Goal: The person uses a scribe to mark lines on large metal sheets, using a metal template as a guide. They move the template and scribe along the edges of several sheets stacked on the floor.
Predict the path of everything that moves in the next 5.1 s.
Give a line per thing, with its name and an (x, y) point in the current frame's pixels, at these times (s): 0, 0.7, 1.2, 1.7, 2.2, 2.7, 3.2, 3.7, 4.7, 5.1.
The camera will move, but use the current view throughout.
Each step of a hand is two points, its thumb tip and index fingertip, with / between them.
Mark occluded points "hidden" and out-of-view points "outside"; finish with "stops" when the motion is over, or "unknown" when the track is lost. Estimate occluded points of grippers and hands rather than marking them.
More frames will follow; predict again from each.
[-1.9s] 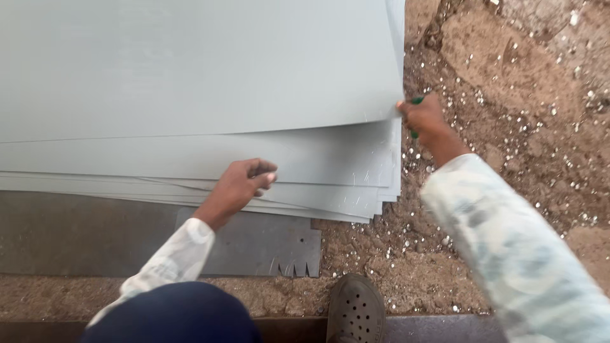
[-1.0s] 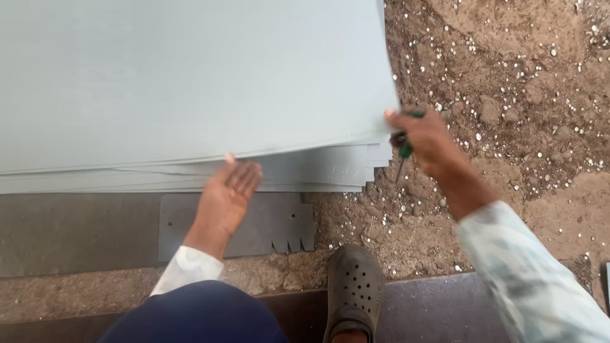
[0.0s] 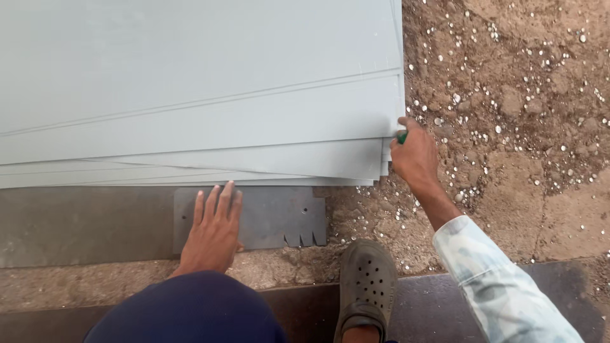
notched dark metal template: (251, 219) (240, 212) (240, 162) (272, 102) (308, 98) (317, 99) (316, 107) (321, 102) (320, 89) (315, 85)
green-handled scribe: (401, 138) (418, 154) (419, 154) (419, 151) (408, 135) (399, 143) (400, 150) (396, 152) (429, 116) (395, 125)
large pale gray metal sheet: (281, 119) (268, 113) (271, 109) (363, 100) (177, 125) (176, 128) (143, 140) (148, 134) (197, 126) (197, 126)
left hand: (241, 238)/(237, 188) (232, 221)/(235, 202) (229, 196)/(247, 175) (253, 87)/(267, 75) (247, 117)/(231, 96) (244, 116)/(239, 96) (243, 147)/(250, 102) (244, 148)/(253, 100) (351, 125)/(338, 116) (348, 121)/(337, 115)
right hand: (394, 141)/(401, 121) (394, 131)/(397, 126) (395, 129)/(398, 123) (393, 130)/(395, 126) (391, 138)/(393, 129) (388, 136)/(391, 132) (391, 138)/(394, 136) (388, 141)/(391, 139) (414, 106)/(406, 119) (385, 117)/(380, 127)

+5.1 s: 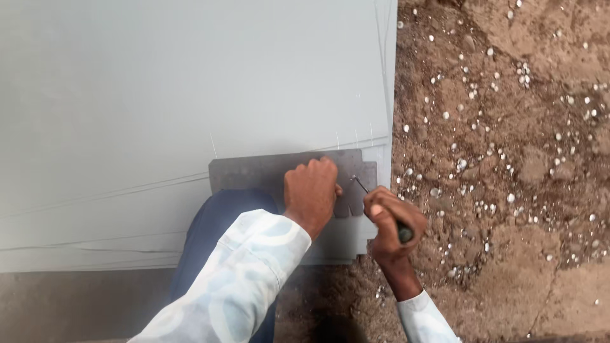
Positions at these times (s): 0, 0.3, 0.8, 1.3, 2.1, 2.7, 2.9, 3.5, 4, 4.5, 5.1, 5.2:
notched dark metal template: (284, 179) (287, 181) (284, 185) (283, 180) (289, 179) (313, 187) (289, 187) (322, 156) (328, 172) (291, 207) (249, 224) (224, 252)
green-handled scribe: (391, 219) (392, 214) (444, 220) (401, 248) (376, 247) (607, 328) (575, 318) (227, 260) (314, 229) (456, 194) (435, 152) (453, 110)
left hand: (338, 187)/(325, 182) (339, 189)/(328, 186) (337, 191)/(324, 187) (340, 186)/(326, 185) (344, 184)/(331, 181) (243, 185)/(247, 183) (227, 196)/(236, 174) (259, 166)/(274, 138) (267, 125)/(272, 102) (298, 206)/(233, 147) (232, 185)/(230, 162) (210, 208)/(212, 185)
right hand: (379, 207)/(372, 219) (382, 200)/(374, 208) (422, 200)/(414, 216) (390, 243)/(385, 257) (365, 239)/(360, 249) (555, 284)/(533, 270) (531, 287)/(534, 288) (210, 233)/(210, 232) (299, 235)/(308, 229) (449, 207)/(441, 189) (413, 154)/(397, 146) (433, 117)/(425, 103)

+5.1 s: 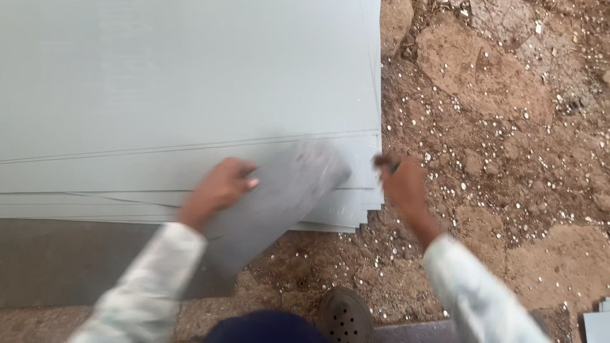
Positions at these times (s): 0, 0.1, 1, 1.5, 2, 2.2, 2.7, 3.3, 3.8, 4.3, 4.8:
notched dark metal template: (272, 205) (246, 229) (210, 243) (210, 243) (210, 243) (210, 243) (210, 243) (237, 252) (251, 190) (295, 154) (303, 154)
green-handled scribe: (394, 168) (401, 146) (393, 136) (390, 139) (387, 214) (367, 211) (381, 187) (402, 167) (397, 189) (387, 178) (379, 184)
bunch of large pale gray metal sheets: (189, 72) (189, 72) (205, 79) (200, 85) (211, 107) (211, 104) (210, 107) (212, 85) stops
large pale gray metal sheet: hidden hidden hidden hidden hidden hidden hidden (274, 155) (279, 145) (211, 158) (183, 166)
left hand: (257, 181)/(255, 168) (236, 198)/(237, 184) (289, 191)/(284, 181) (283, 168)/(284, 167) (271, 166)/(275, 167) (269, 168)/(273, 169) (249, 158)/(256, 159) (239, 251)/(241, 206) (251, 166)/(255, 168) (238, 169)/(230, 155) (245, 161)/(247, 132)
right hand: (381, 168)/(371, 166) (391, 149)/(386, 143) (381, 109)/(385, 115) (377, 112)/(380, 120) (379, 187)/(378, 181) (375, 186)/(370, 186) (385, 156)/(390, 160) (392, 165)/(390, 159) (377, 171)/(379, 174) (371, 186)/(372, 179) (369, 181)/(373, 176)

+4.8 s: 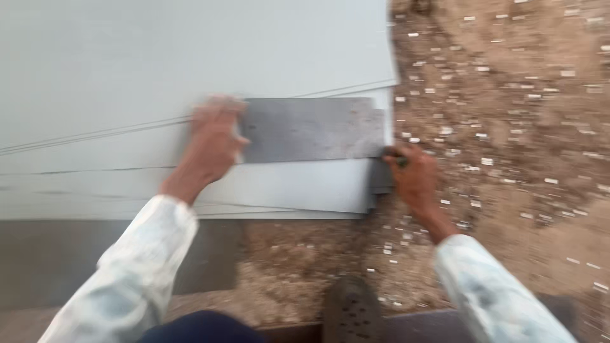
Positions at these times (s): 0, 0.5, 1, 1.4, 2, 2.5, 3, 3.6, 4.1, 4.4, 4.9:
notched dark metal template: (310, 130) (320, 131) (321, 141) (304, 124) (296, 116) (299, 126) (305, 121) (312, 124) (311, 120) (337, 112) (316, 113)
green-handled scribe: (400, 161) (403, 171) (402, 188) (424, 144) (396, 146) (452, 154) (406, 185) (406, 180) (397, 189) (588, 195) (222, 196)
large pale gray metal sheet: (167, 150) (162, 144) (219, 100) stops
left hand: (242, 139)/(243, 104) (249, 165)/(254, 113) (234, 131)/(239, 122) (349, 144)/(338, 132) (345, 139)/(334, 132) (343, 145)/(331, 140) (348, 142)/(335, 137) (354, 143)/(342, 136) (348, 142)/(346, 138) (269, 125)/(266, 123) (257, 134)/(266, 121)
right hand: (389, 157)/(393, 151) (390, 166)/(393, 157) (402, 178)/(397, 170) (413, 131)/(399, 135) (393, 129)/(389, 132) (428, 138)/(423, 156) (399, 179)/(383, 187) (396, 173)/(385, 186) (380, 179)/(368, 180) (550, 169)/(535, 165) (205, 174)/(215, 181)

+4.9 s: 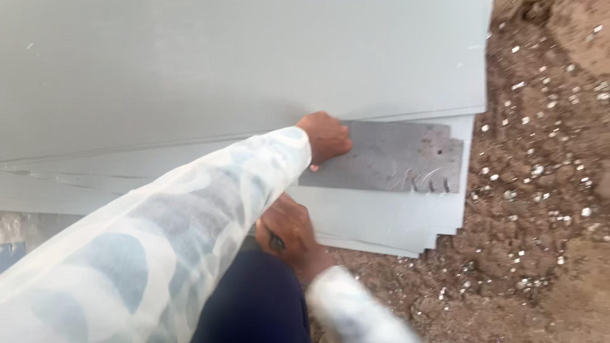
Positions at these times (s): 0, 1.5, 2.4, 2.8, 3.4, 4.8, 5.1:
notched dark metal template: (383, 156) (288, 282) (288, 282) (288, 282) (324, 288) (378, 176) (380, 177)
green-handled scribe: (275, 242) (532, 99) (497, 183) (538, 137) (464, 271) (462, 213) (463, 218)
bunch of large pale gray metal sheets: (243, 65) (239, 27) (243, 64) stops
large pale gray metal sheet: hidden hidden (336, 233) (336, 233) (342, 241) (218, 176) (201, 173)
left hand: (316, 161)/(326, 147) (249, 232)/(257, 218) (294, 176)/(303, 170) (306, 249)/(289, 204) (254, 260)/(246, 238) (289, 157)/(298, 139) (298, 176)/(308, 136)
right hand: (261, 218)/(271, 225) (517, 104)/(530, 82) (475, 150)/(474, 160) (507, 136)/(505, 131) (451, 235)/(445, 243) (453, 207)/(458, 201) (454, 210)/(461, 202)

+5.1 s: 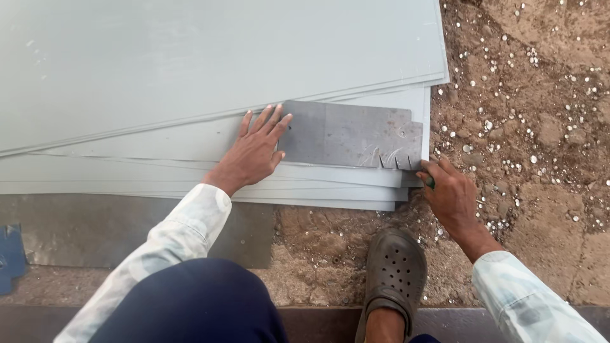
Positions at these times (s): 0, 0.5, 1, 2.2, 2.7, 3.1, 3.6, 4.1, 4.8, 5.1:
green-handled scribe: (428, 180) (427, 181) (414, 194) (445, 162) (441, 166) (445, 148) (461, 135) (450, 188) (429, 206) (432, 187)
large pale gray metal sheet: (195, 143) (203, 144) (200, 147) (273, 115) stops
left hand: (281, 153)/(288, 116) (277, 167)/(287, 121) (272, 173)/(279, 134) (391, 155)/(381, 150) (389, 159)/(381, 154) (387, 159)/(375, 153) (393, 154)/(383, 150) (386, 155)/(372, 154) (386, 154)/(376, 148) (387, 151)/(377, 146)
right hand: (419, 173)/(425, 167) (421, 173)/(425, 169) (421, 190)/(410, 179) (435, 153)/(431, 166) (432, 160)/(426, 154) (435, 144)/(427, 154) (449, 127)/(447, 142) (439, 175)/(431, 193) (410, 186)/(403, 194) (423, 175)/(417, 192)

